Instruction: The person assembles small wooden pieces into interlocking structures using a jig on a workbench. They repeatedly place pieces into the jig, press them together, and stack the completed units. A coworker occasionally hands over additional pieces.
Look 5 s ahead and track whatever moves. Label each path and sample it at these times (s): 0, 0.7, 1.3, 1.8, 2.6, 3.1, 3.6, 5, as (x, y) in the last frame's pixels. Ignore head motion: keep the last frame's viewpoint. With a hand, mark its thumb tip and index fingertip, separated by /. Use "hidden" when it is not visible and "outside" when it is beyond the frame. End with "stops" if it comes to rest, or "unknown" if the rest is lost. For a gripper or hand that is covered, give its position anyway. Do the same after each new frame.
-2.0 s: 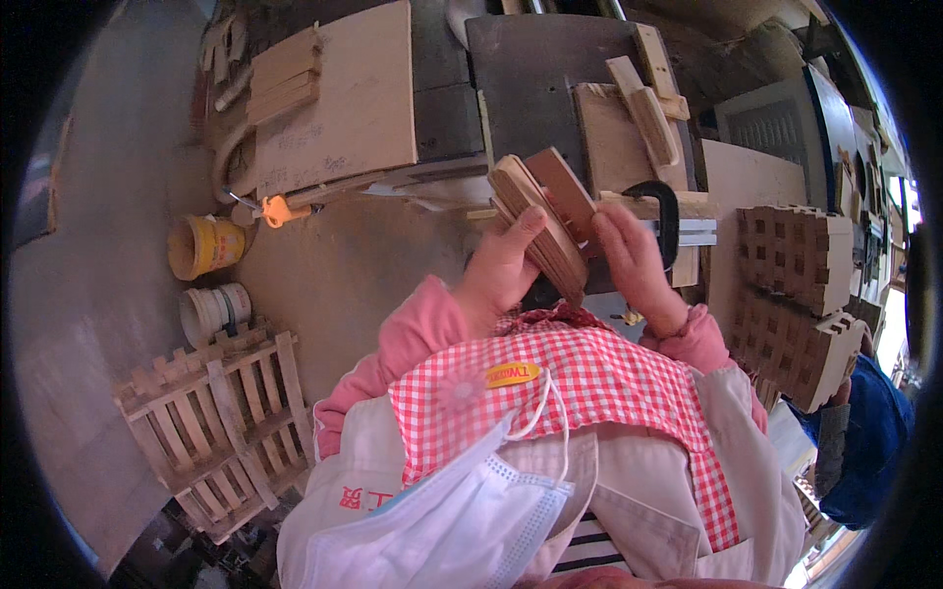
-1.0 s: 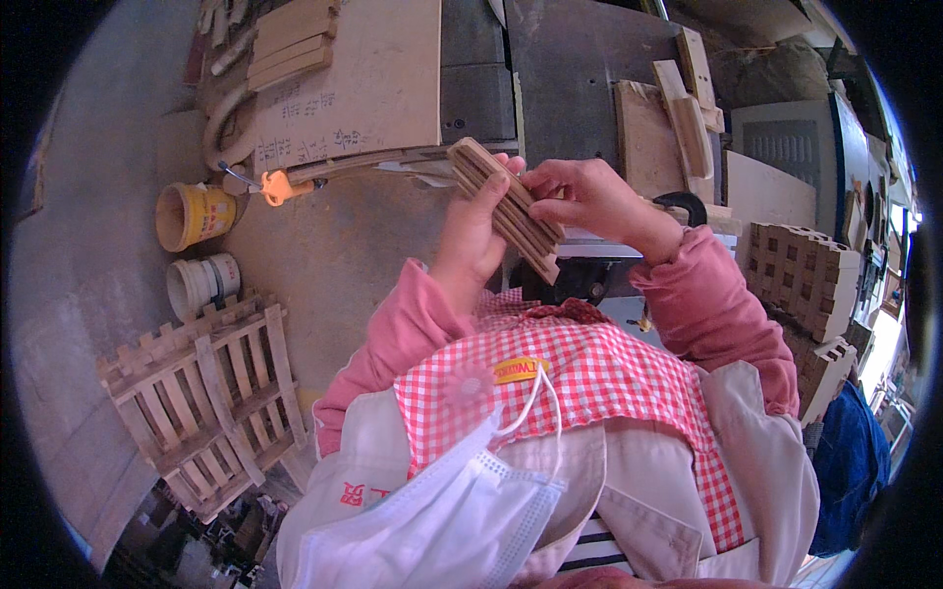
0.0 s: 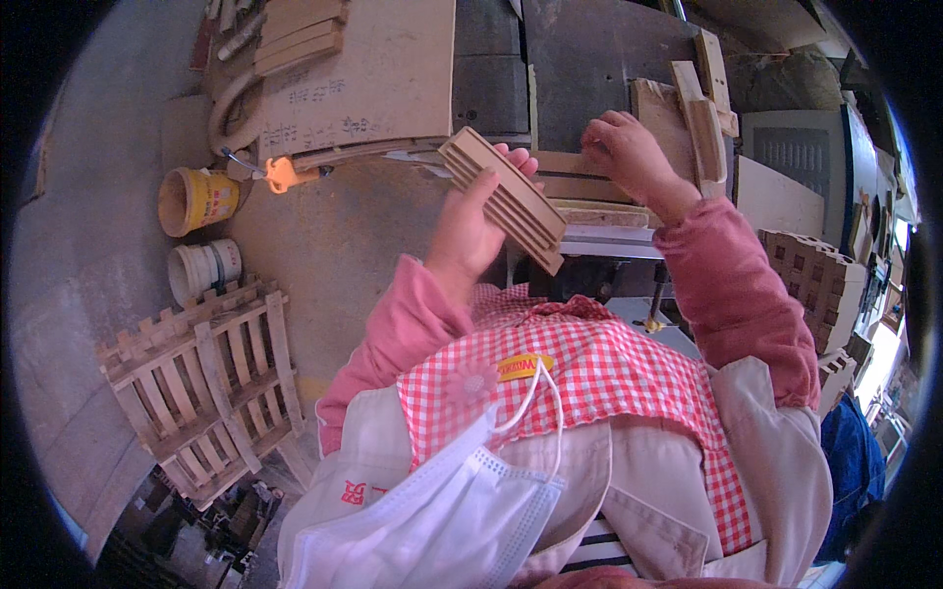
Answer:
thin wooden strip: hidden (570, 117) (578, 146) (578, 146) (578, 146) (578, 146) (578, 146) hidden
thin wooden strip: hidden hidden (504, 172) (573, 126) (575, 132) (575, 132) (575, 132) hidden
thin wooden strip: hidden hidden hidden hidden (565, 90) (566, 112) (566, 112) hidden
thin wooden strip: hidden hidden hidden hidden hidden (504, 173) (565, 93) hidden
left hand: (492, 170)/(504, 148) (462, 166)/(470, 152) (491, 169)/(500, 142) (461, 160)/(475, 140) (456, 148)/(481, 130) (458, 142)/(484, 124) unknown
right hand: (589, 146)/(591, 139) (587, 129)/(588, 121) (542, 209)/(536, 183) (596, 113)/(589, 107) (602, 93)/(594, 86) (538, 186)/(534, 175) (600, 87)/(590, 81) (726, 410)/(728, 400)

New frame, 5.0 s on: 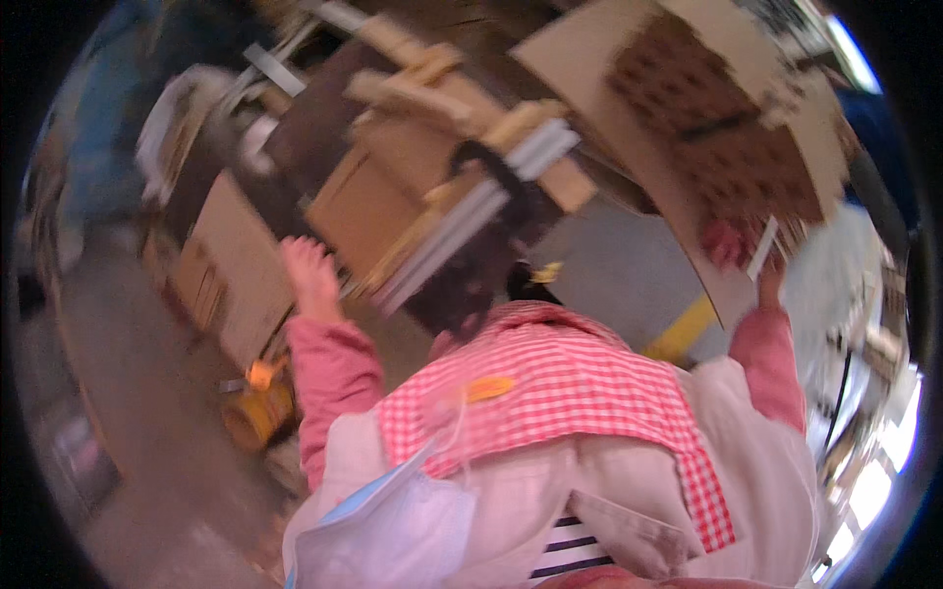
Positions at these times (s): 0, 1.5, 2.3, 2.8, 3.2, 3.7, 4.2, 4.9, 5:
wooden push block with handle: (413, 97) (414, 95) (366, 189) (360, 192) (366, 194) stops
left hand: (283, 240)/(302, 236) (320, 213)/(323, 208) (318, 218)/(321, 209) (318, 215)/(320, 208) (322, 224)/(327, 215) (335, 247)/(346, 238) (344, 261)/(357, 250) (356, 257)/(373, 253) (377, 258)/(388, 265)
right hand: (767, 249)/(762, 237) (419, 78)/(407, 43) (364, 186)/(360, 160) (352, 187)/(347, 160) (345, 183)/(354, 166) stops

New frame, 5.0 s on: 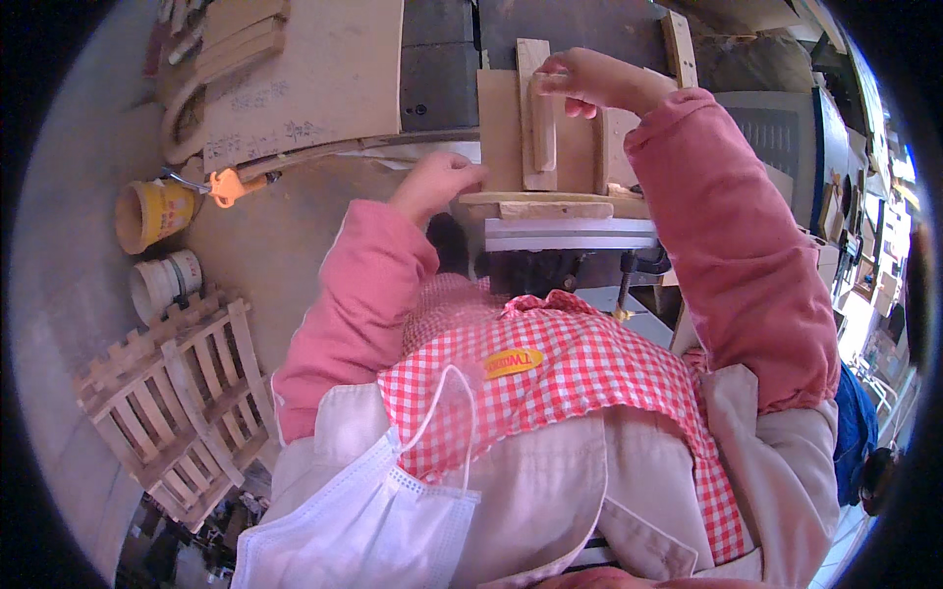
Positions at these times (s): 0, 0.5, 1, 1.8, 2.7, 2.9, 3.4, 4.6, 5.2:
wooden push block with handle: (538, 116) (537, 115) (535, 112) (531, 53) (526, 10) (525, 6) outside (556, 65) (664, 121)
sliding saw table with jig: (584, 80) (584, 80) (584, 80) (587, 16) outside outside outside (592, 41) (585, 85)
left hand: (483, 172)/(476, 184) (487, 181)/(474, 188) (540, 229)/(530, 191) (557, 192)/(577, 149) (561, 138)/(574, 93) (558, 129)/(575, 84) (560, 95)/(574, 47) (556, 224)/(584, 174) (506, 98)/(505, 79)
right hand: (539, 85)/(540, 82) (532, 89)/(542, 78) (533, 108)/(550, 85) (525, 47)/(542, 25) (521, 6)/outside (518, 0)/outside outside (553, 62)/(569, 40) (664, 109)/(659, 97)

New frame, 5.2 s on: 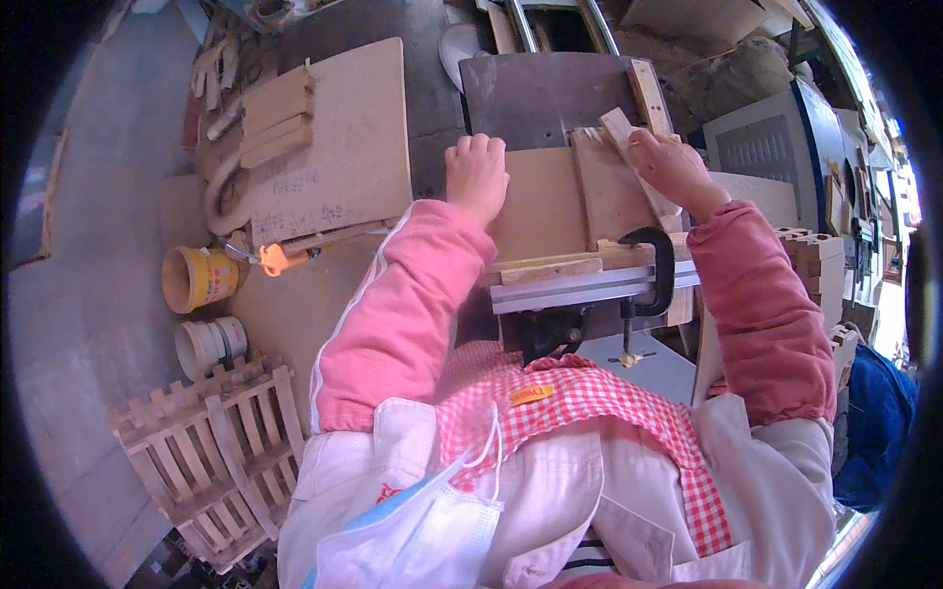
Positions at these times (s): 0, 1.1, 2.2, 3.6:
wooden push block with handle: (639, 165) (629, 182) (629, 182) hidden
thin wooden strip: (519, 158) (364, 186) stops
thin wooden strip: hidden (282, 145) (281, 147) (494, 164)
left hand: (502, 172)/(499, 155) (292, 153)/(289, 141) (296, 154)/(294, 134) (452, 158)/(450, 145)
right hand: (641, 152)/(636, 142) (640, 205)/(634, 183) (647, 202)/(639, 183) (530, 150)/(525, 147)

